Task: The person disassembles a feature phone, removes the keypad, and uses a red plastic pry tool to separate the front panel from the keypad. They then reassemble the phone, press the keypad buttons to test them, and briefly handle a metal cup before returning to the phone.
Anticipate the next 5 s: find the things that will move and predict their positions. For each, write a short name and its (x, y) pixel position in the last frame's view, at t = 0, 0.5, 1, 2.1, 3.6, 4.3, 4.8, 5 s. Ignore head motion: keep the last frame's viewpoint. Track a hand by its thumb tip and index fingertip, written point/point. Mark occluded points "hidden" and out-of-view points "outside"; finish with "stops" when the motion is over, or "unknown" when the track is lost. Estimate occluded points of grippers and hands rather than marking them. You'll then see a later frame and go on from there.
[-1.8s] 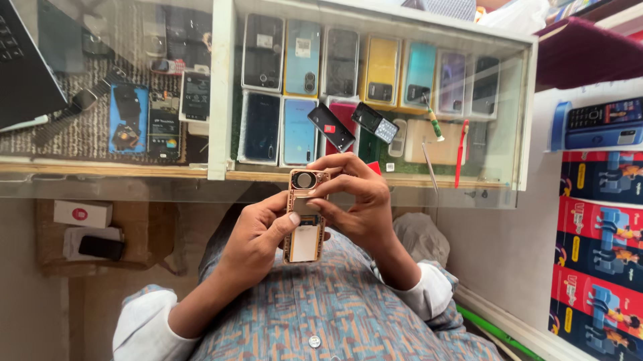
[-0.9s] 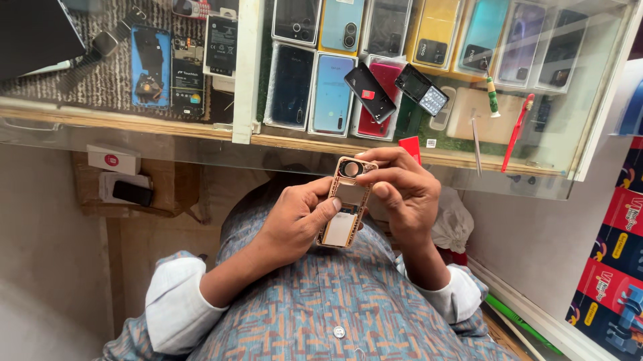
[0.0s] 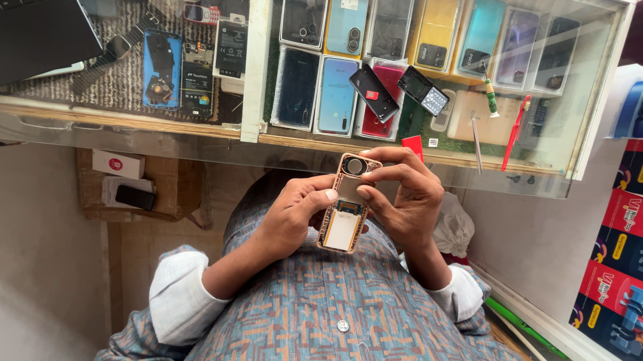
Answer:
copper-colored feature phone body: (348, 203) (350, 201) (353, 190) (347, 182) (341, 171) (348, 188) (351, 190) (355, 190)
left hand: (335, 190)/(360, 190) (356, 203)/(364, 194) (357, 191)/(368, 177) (341, 171)/(359, 172) (323, 145)/(337, 134) (341, 171)/(347, 144) (334, 164)/(354, 144) (333, 162)/(358, 146)
right hand: (358, 189)/(366, 175) (358, 188)/(369, 175) (365, 183)/(363, 151) (355, 159)/(345, 155) (346, 235)/(348, 195) (357, 228)/(352, 200) (370, 174)/(370, 154) (376, 158)/(367, 153)

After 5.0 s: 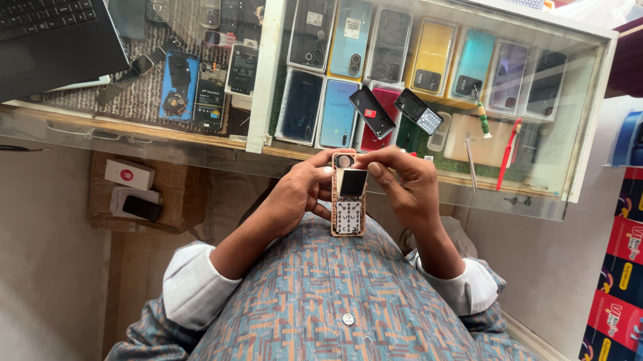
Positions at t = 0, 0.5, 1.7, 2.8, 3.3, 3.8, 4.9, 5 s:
copper-colored feature phone body: (349, 195) (357, 198) (359, 197) (288, 164) (267, 172) (265, 175) (269, 138) (271, 137)
black phone front panel with keypad: (418, 111) (418, 111) (418, 111) (418, 111) (417, 110) (437, 108) (455, 93) (460, 89)
left hand: (329, 167)/(354, 155) (351, 221)/(362, 171) (356, 205)/(367, 170) (302, 179)/(292, 139) (285, 183)/(268, 146) (283, 185)/(267, 153) (280, 144)/(259, 108) (282, 141)/(261, 106)
right hand: (369, 164)/(361, 159) (384, 161)/(385, 154) (375, 164)/(375, 153) (427, 140)/(431, 132) (419, 122)/(429, 103) (419, 116)/(449, 103) (441, 98)/(466, 85) (447, 93)/(472, 82)

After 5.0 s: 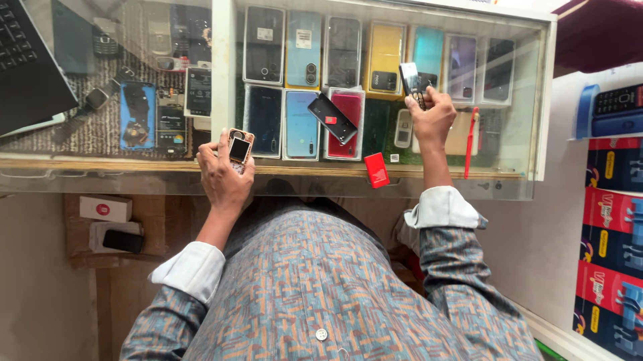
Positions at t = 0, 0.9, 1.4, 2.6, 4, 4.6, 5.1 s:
black phone front panel with keypad: (413, 87) (404, 79) (416, 115) (377, 154) (400, 186) (407, 167) (355, 167)
red toothbrush: (470, 142) (470, 142) (470, 142) (470, 142) (428, 123) (447, 166) (364, 179)
left hand: (250, 159)/(223, 126) (256, 158)/(219, 125) (302, 171)/(304, 160) (368, 165)/(384, 145) (374, 221)/(389, 198) (382, 190)/(381, 154) (359, 190)/(358, 151)
right hand: (405, 91)/(427, 77) (392, 86)/(413, 73) (433, 119)/(406, 118) (437, 143)/(451, 135) (416, 126)/(421, 111) (453, 171)/(418, 175) (366, 176)/(375, 182)

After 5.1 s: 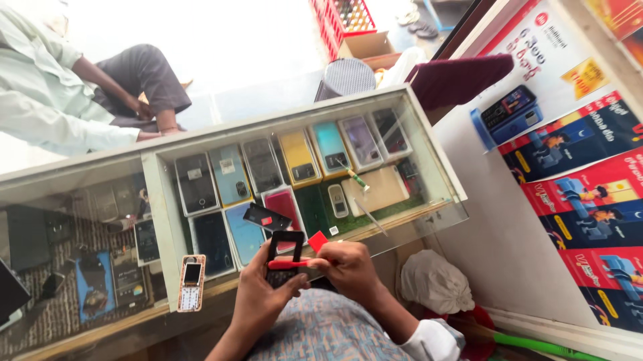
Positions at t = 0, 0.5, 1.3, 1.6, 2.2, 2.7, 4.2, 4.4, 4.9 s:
black phone front panel with keypad: (282, 261) (243, 274) (230, 278) (226, 284) (217, 285) (218, 291) (245, 292) (257, 292) (258, 295)
red toothbrush: (306, 264) (273, 278) (263, 271) (246, 290) (250, 258) (284, 255) (315, 229) (293, 218) (275, 258)
left hand: (305, 276)/(294, 241) (259, 289)/(253, 254) (241, 294)/(235, 262) (233, 294)/(226, 260) (222, 294)/(215, 261) (227, 304)/(210, 252) (256, 311)/(235, 251) (266, 313)/(248, 253) (264, 312)/(258, 269)
right hand: (311, 260)/(322, 262) (283, 271)/(283, 275) (269, 271)/(276, 281) (255, 282)/(273, 286) (249, 264)/(264, 276) (306, 252)/(286, 261) (304, 228)/(311, 234) (299, 224)/(314, 222) (276, 263)/(293, 242)

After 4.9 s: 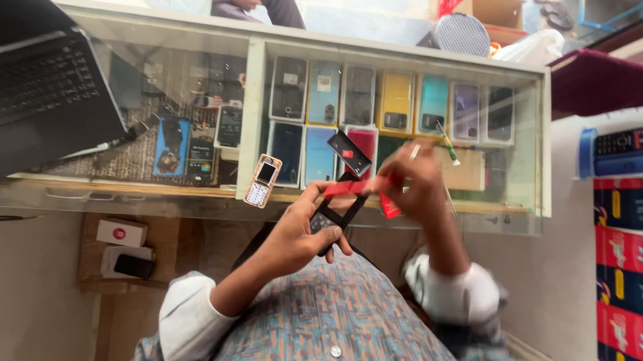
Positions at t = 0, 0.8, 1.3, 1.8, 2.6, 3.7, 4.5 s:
black phone front panel with keypad: (336, 213) (320, 196) (324, 185) (313, 176) (278, 162) (273, 169) (300, 159)
red toothbrush: (364, 187) (410, 122) (353, 194) (337, 191) (347, 186) (338, 192) (354, 195)
left hand: (337, 230)/(342, 189) (321, 216)/(329, 172) (329, 202)/(330, 159) (316, 189)/(315, 149) (286, 176)/(286, 136) (296, 176)/(274, 140) (277, 156)/(300, 138)
right hand: (360, 193)/(385, 179) (396, 118)/(426, 122) (375, 175)/(389, 173) (346, 175)/(357, 184) (348, 182)/(355, 198) (345, 186)/(353, 200) (362, 190)/(355, 200)

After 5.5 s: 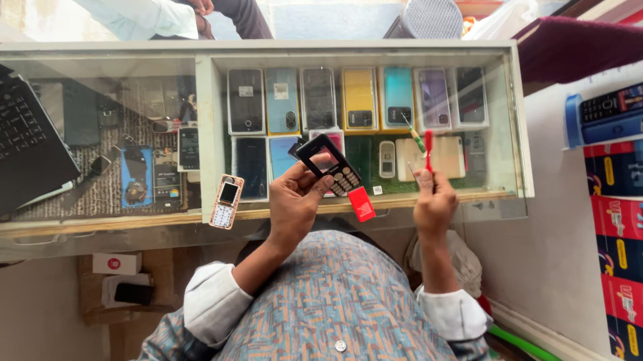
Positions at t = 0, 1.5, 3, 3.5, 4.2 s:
copper-colored feature phone body: (226, 202) (226, 202) (221, 200) (255, 214) (253, 234)
black phone front panel with keypad: (330, 165) (455, 187) (414, 289) (342, 229) (350, 220)
red toothbrush: (429, 163) (469, 176) stops
left hand: (333, 178)/(329, 155) (392, 229)/(391, 195) (235, 203)/(210, 187) (268, 223)/(261, 186) (222, 200)/(273, 198)
right hand: (426, 171)/(420, 174) (446, 199)/(464, 187) (452, 286)/(395, 270) (336, 224)/(337, 226) (356, 196)/(345, 207)

